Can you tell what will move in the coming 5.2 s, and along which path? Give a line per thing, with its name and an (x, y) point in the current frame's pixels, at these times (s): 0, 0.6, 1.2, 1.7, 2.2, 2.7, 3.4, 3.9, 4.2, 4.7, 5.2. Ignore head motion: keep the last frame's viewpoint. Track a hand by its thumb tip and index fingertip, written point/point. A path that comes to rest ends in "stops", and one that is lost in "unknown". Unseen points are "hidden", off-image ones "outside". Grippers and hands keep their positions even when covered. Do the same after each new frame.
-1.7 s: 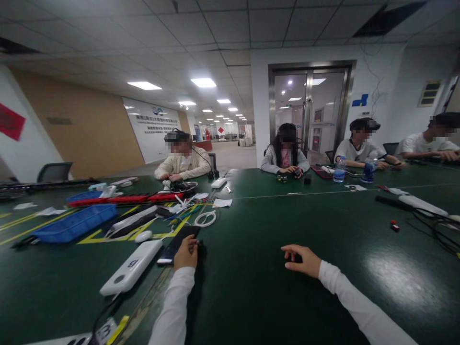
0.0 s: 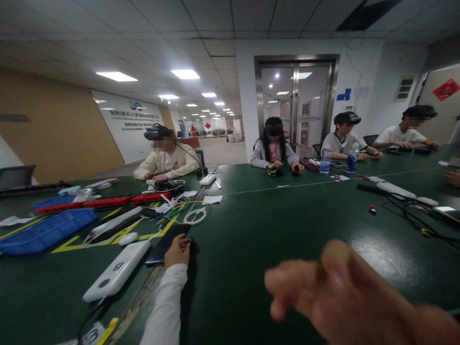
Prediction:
small black mounting plate: (191, 245) (239, 236) (267, 241) (265, 240) (253, 235) (195, 243) (196, 243) (198, 244) (198, 244) (212, 242) (267, 245)
tiny metal fastener: hidden hidden (266, 231) (251, 227) hidden hidden hidden hidden hidden hidden hidden
left hand: (189, 243)/(186, 235) (241, 236)/(242, 228) (266, 240)/(267, 227) (249, 228)/(244, 224) (252, 236)/(255, 224) (190, 238)/(187, 228) (192, 240)/(190, 231) (194, 240)/(192, 231) (195, 241)/(194, 232) (212, 240)/(213, 232) (267, 247)/(271, 238)
right hand: (376, 334)/(312, 290) (275, 242)/(272, 228) (273, 250)/(270, 231) (272, 250)/(270, 233) (274, 247)/(272, 230) (276, 248)/(272, 234) (276, 248)/(272, 235) (277, 248)/(273, 236) (276, 248)/(273, 237) (276, 248)/(273, 238) (273, 257)/(270, 238)

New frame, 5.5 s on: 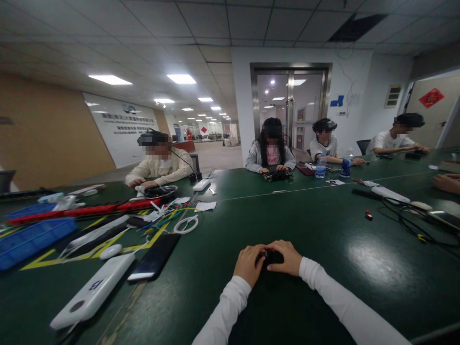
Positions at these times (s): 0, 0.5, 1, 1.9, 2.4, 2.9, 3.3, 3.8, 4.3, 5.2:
small black mounting plate: (263, 258) (260, 258) (264, 256) (182, 260) (183, 261) (184, 260) (185, 259) (197, 258) (262, 256) (261, 257)
left hand: (263, 258)/(267, 250) (241, 243)/(238, 234) (262, 259)/(269, 246) (174, 256)/(167, 243) (175, 256)/(169, 244) (179, 257)/(176, 245) (180, 257)/(178, 247) (197, 255)/(196, 247) (259, 257)/(262, 245) (238, 240)/(232, 233)

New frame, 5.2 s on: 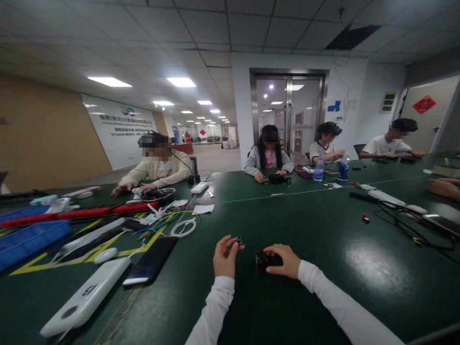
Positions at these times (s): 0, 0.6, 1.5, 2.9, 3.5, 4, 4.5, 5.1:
small black mounting plate: (260, 261) (225, 262) (174, 264) (171, 270) (172, 269) (173, 267) stops
left hand: (237, 243)/(231, 236) (261, 262)/(271, 251) (165, 259)/(166, 248) (159, 263)/(157, 255) (160, 265)/(159, 253) (169, 262)/(165, 251) (170, 263)/(167, 251) (172, 263)/(169, 252)

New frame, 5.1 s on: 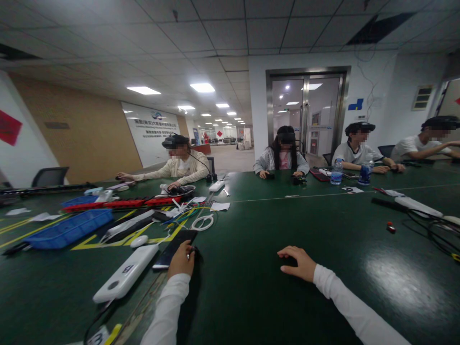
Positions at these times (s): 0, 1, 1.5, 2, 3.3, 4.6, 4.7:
small black mounting plate: (195, 254) (216, 252) (278, 261) (275, 260) stops
tiny metal fastener: hidden hidden hidden (271, 255) (272, 248) (249, 240) (262, 245)
left hand: (194, 251)/(191, 241) (215, 252)/(216, 242) (275, 265)/(283, 252) (272, 261)/(276, 247) (273, 260)/(274, 245) (250, 244)/(248, 238) (260, 249)/(259, 240)

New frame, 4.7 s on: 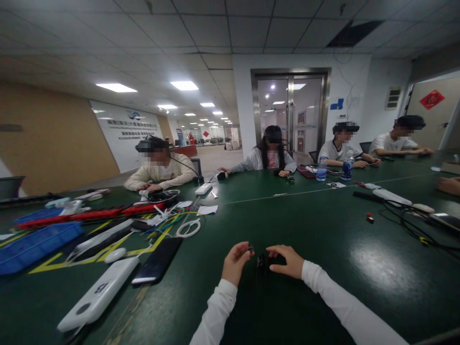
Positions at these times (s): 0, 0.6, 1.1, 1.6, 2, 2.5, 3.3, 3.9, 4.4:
small black mounting plate: (262, 264) (225, 255) (180, 265) (180, 267) (181, 267) (182, 267) (261, 259) stops
left hand: (249, 253)/(248, 244) (222, 259)/(227, 246) (176, 263)/(173, 251) (175, 265)/(172, 252) (178, 265)/(174, 253) (181, 266)/(180, 260) (258, 260)/(261, 249) (266, 260)/(267, 244) (254, 247)/(247, 240)

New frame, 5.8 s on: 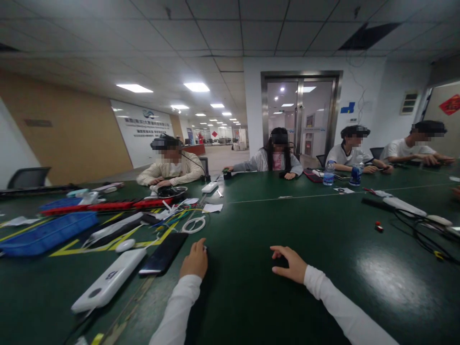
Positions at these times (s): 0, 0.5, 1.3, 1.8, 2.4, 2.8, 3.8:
small black mounting plate: (207, 253) (180, 264) (182, 264) (182, 264) (184, 263) (204, 260) (269, 261)
left hand: (205, 249)/(206, 239) (175, 257)/(171, 248) (181, 259)/(177, 250) (179, 258)/(176, 250) (182, 260)/(181, 253) (205, 258)/(205, 252) (268, 258)/(267, 243)

